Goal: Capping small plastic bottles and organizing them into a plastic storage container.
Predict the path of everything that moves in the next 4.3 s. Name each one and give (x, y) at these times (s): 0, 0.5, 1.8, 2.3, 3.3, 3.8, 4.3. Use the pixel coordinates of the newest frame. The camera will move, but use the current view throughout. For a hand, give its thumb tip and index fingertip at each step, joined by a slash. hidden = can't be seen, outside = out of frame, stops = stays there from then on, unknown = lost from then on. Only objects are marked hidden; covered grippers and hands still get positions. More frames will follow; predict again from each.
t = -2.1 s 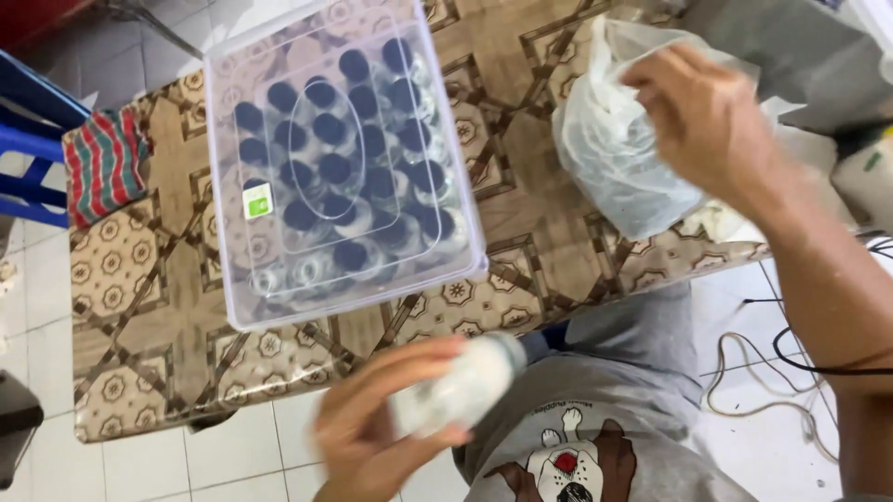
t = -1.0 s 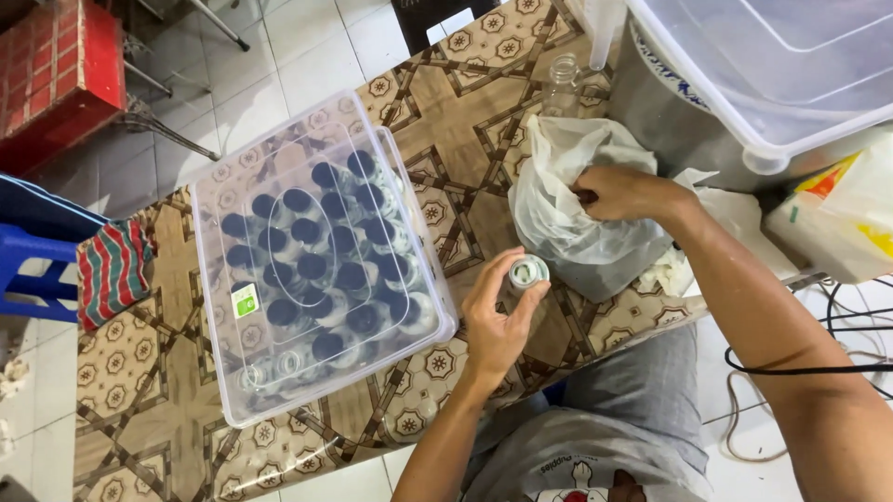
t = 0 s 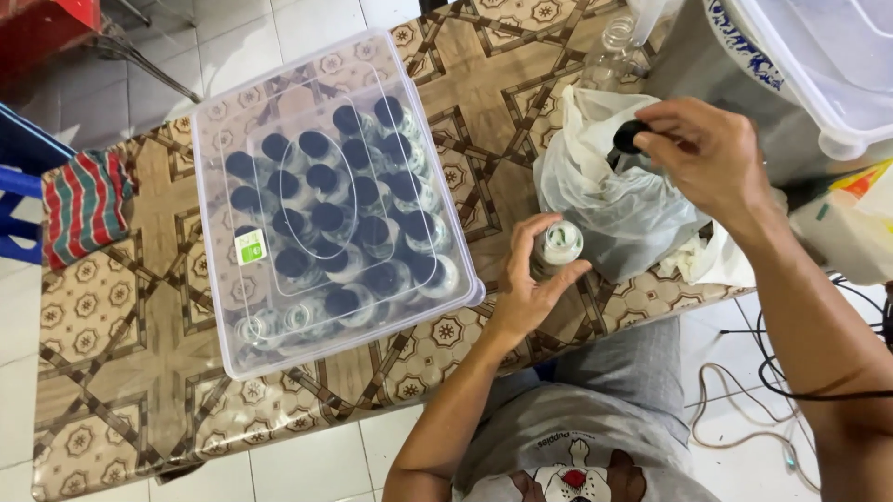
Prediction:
black bottle cap: (631, 137) (562, 228) (563, 237) (562, 236) (564, 235) (563, 233) (569, 218)
left hand: (584, 268)/(558, 220) (584, 262)/(564, 218) (577, 259)/(570, 219) (552, 235)/(565, 235) (583, 248)/(582, 212) (561, 227)/(578, 220) (566, 225)/(572, 212)
right hand: (637, 139)/(637, 117) (576, 245)/(569, 227) (590, 244)/(581, 248) (571, 246)/(542, 232) (588, 234)/(555, 234) (567, 240)/(531, 222) (585, 193)/(564, 198)

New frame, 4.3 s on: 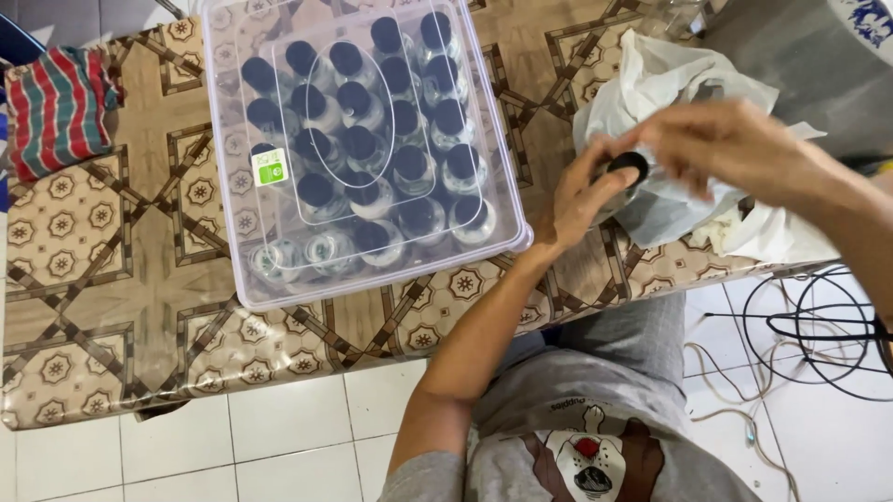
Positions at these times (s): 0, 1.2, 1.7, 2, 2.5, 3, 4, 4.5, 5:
small plastic bottle of white and green drink: (610, 192) (613, 201) (605, 194) (601, 221) (638, 221) (656, 202) (626, 252) (625, 198) (625, 206)
black bottle cap: (628, 169) (629, 175) (624, 169) (626, 161) (671, 151) (682, 150) (680, 178) (644, 178) (643, 190)
left hand: (628, 174)/(629, 164) (626, 167)/(607, 180) (643, 215)/(630, 159) (652, 217)/(635, 161) (676, 247)/(654, 166) (689, 229)/(657, 160) (663, 264)/(686, 219) (652, 215)/(631, 159) (655, 228)/(638, 186)
right hand: (656, 140)/(625, 146) (626, 162)/(604, 173) (635, 188)/(614, 149) (637, 186)/(620, 146) (670, 180)/(672, 134) (672, 186)/(677, 127) (694, 189)/(668, 157) (646, 196)/(619, 154) (660, 200)/(622, 179)

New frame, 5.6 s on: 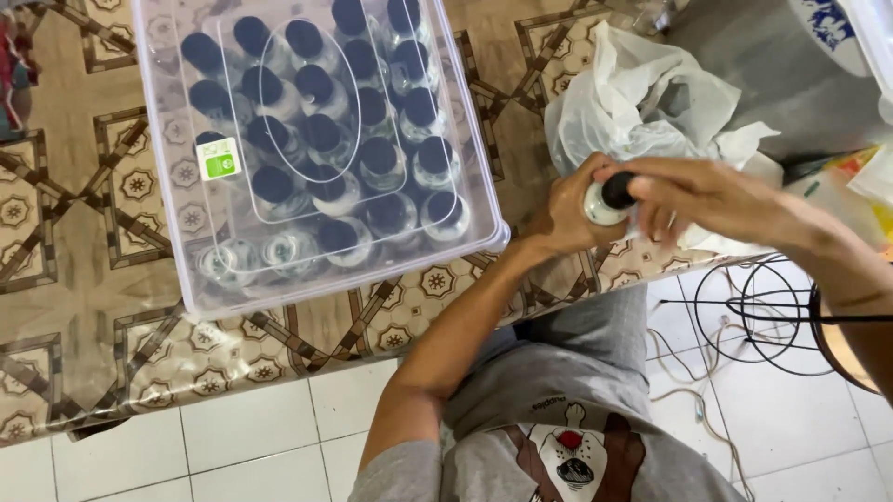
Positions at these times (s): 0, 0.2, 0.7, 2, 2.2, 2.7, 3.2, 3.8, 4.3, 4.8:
small plastic bottle of white and green drink: (603, 205) (605, 204) (603, 196) (604, 225) (606, 221) (618, 210) (621, 234) (610, 203) (654, 227) (417, 330)
black bottle cap: (621, 190) (621, 189) (626, 177) (647, 184) (644, 183) (682, 172) (695, 232) (663, 165) (595, 246) (511, 345)
clear plastic container lid: (314, 121) (314, 121) (314, 121) (314, 121) (314, 121) (314, 121) (314, 121) (314, 121) (314, 121) (298, 103)
left hand: (626, 217)/(621, 183) (636, 222)/(623, 187) (640, 220)/(615, 163) (641, 253)/(652, 199) (642, 246)/(653, 188) (586, 178)/(614, 200) (572, 176)/(590, 216) (545, 181)/(577, 203) (396, 302)/(412, 264) (194, 238)/(189, 216)
right hand: (646, 188)/(609, 184) (688, 91)/(654, 23) (622, 199)/(639, 169) (662, 208)/(627, 166) (648, 204)/(630, 165) (657, 192)/(666, 163) (677, 234)/(702, 206) (667, 177)/(636, 148) (659, 196)/(651, 162) (499, 381)/(451, 322)

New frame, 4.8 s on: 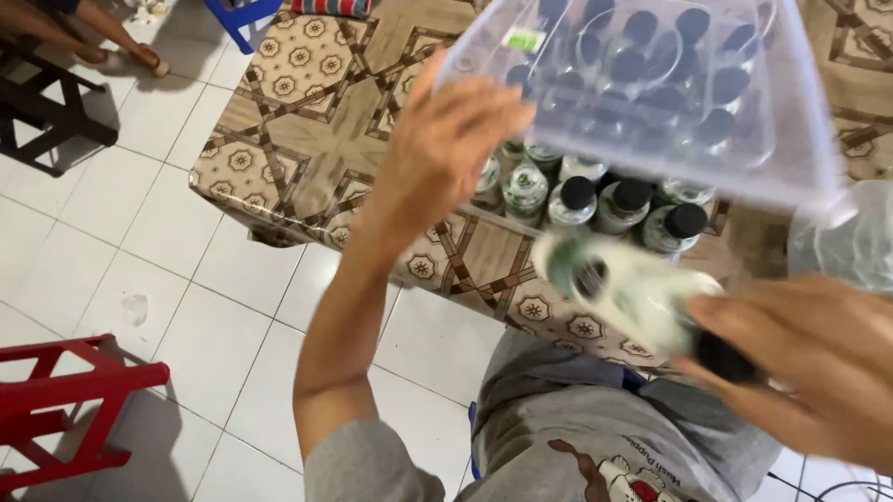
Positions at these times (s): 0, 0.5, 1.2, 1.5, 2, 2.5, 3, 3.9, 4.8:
small plastic bottle of white and green drink: (628, 296) (498, 134) stops
black bottle cap: (726, 354) (527, 145) (505, 127) (497, 121) stops
clear plastic container lid: (642, 70) (655, 35) (627, 74) (614, 86) (613, 80) (611, 76) (612, 82) (607, 88) (602, 100)
small plastic bottle of white and green drink: (483, 181) (483, 181) (483, 181) (479, 183) (473, 185) (476, 180) (479, 174) (357, 222) (829, 357)
left hand: (505, 129)/(530, 109) (494, 42)/(518, 22) (503, 126)/(518, 110) (507, 163)/(515, 154) (498, 196)/(470, 141) (486, 197)/(446, 161) (497, 171)/(481, 146) (337, 205)/(314, 185) (853, 372)/(866, 338)
right hand: (687, 379)/(692, 299) (521, 165)/(512, 113) (543, 193)/(547, 189) (658, 223)/(631, 145) (676, 201)/(638, 160) (672, 186)/(636, 167) (657, 209)/(628, 187) (602, 262)/(622, 202) outside/(892, 258)

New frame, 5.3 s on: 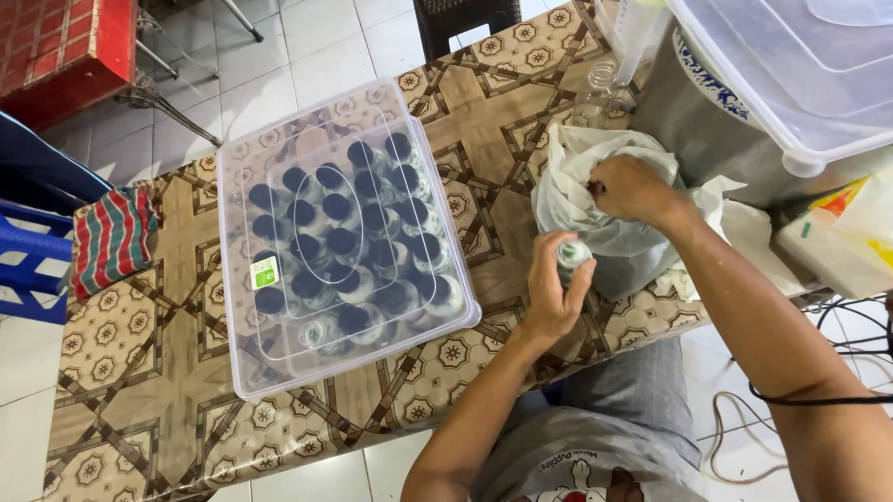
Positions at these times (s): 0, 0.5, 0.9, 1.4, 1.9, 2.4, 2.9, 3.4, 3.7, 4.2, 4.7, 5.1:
small plastic bottle of white and green drink: (569, 265) (559, 257) (558, 258) (553, 259) (552, 264) (556, 269) (558, 265) (559, 261) (569, 253) (560, 245) (555, 252) (554, 254)
black bottle cap: hidden (599, 173) (566, 235) (550, 248) (563, 250) (560, 245) (551, 242) (571, 234) (570, 232) (563, 231) (559, 245) (562, 247)
left hand: (590, 260)/(576, 236) (580, 256)/(568, 234) (575, 262)/(563, 225) (570, 259)/(566, 233) (554, 255)/(566, 228) (567, 237)/(587, 223) (569, 242)/(589, 227) (563, 232)/(582, 210) (595, 248)/(575, 220) (588, 244)/(571, 207) (585, 246)/(577, 228) (595, 255)/(583, 235)
right hand: (609, 199)/(603, 204) (598, 185)/(597, 170) (579, 231)/(549, 221) (564, 263)/(524, 237) (586, 258)/(542, 244) (565, 264)/(546, 224) (560, 255)/(554, 228) (571, 255)/(554, 216) (568, 251)/(558, 222) (570, 244)/(541, 225) (574, 242)/(531, 234) (574, 265)/(548, 246)

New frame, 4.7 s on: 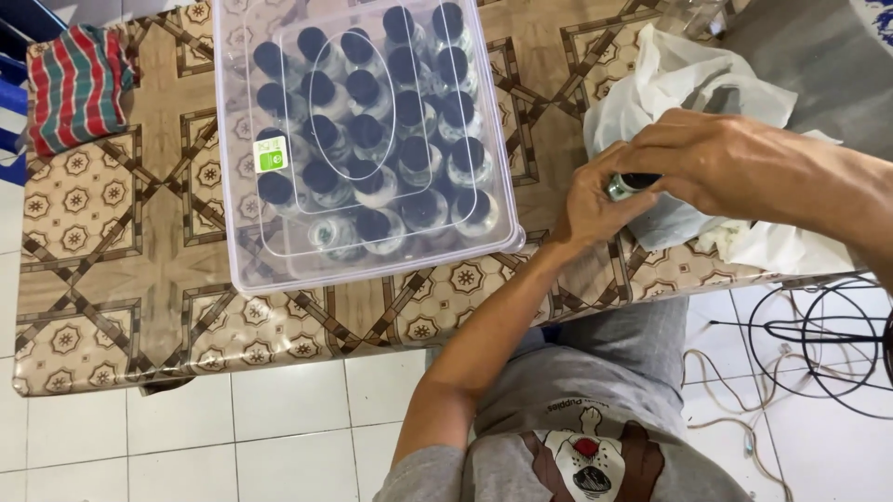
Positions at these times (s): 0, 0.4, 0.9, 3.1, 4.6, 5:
small plastic bottle of white and green drink: (619, 190) (621, 192) (602, 191) (612, 156) (648, 190) (637, 179)
black bottle cap: (639, 180) (638, 183) (631, 166) hidden (653, 152) (659, 161)
left hand: (658, 188)/(653, 166) (671, 200)/(660, 175) (639, 192)/(635, 160) (639, 161)/(625, 120) (656, 156)/(675, 147) (668, 202)/(650, 141)
right hand: (658, 180)/(608, 162) (645, 207)/(622, 180) (639, 188)/(630, 165) unknown

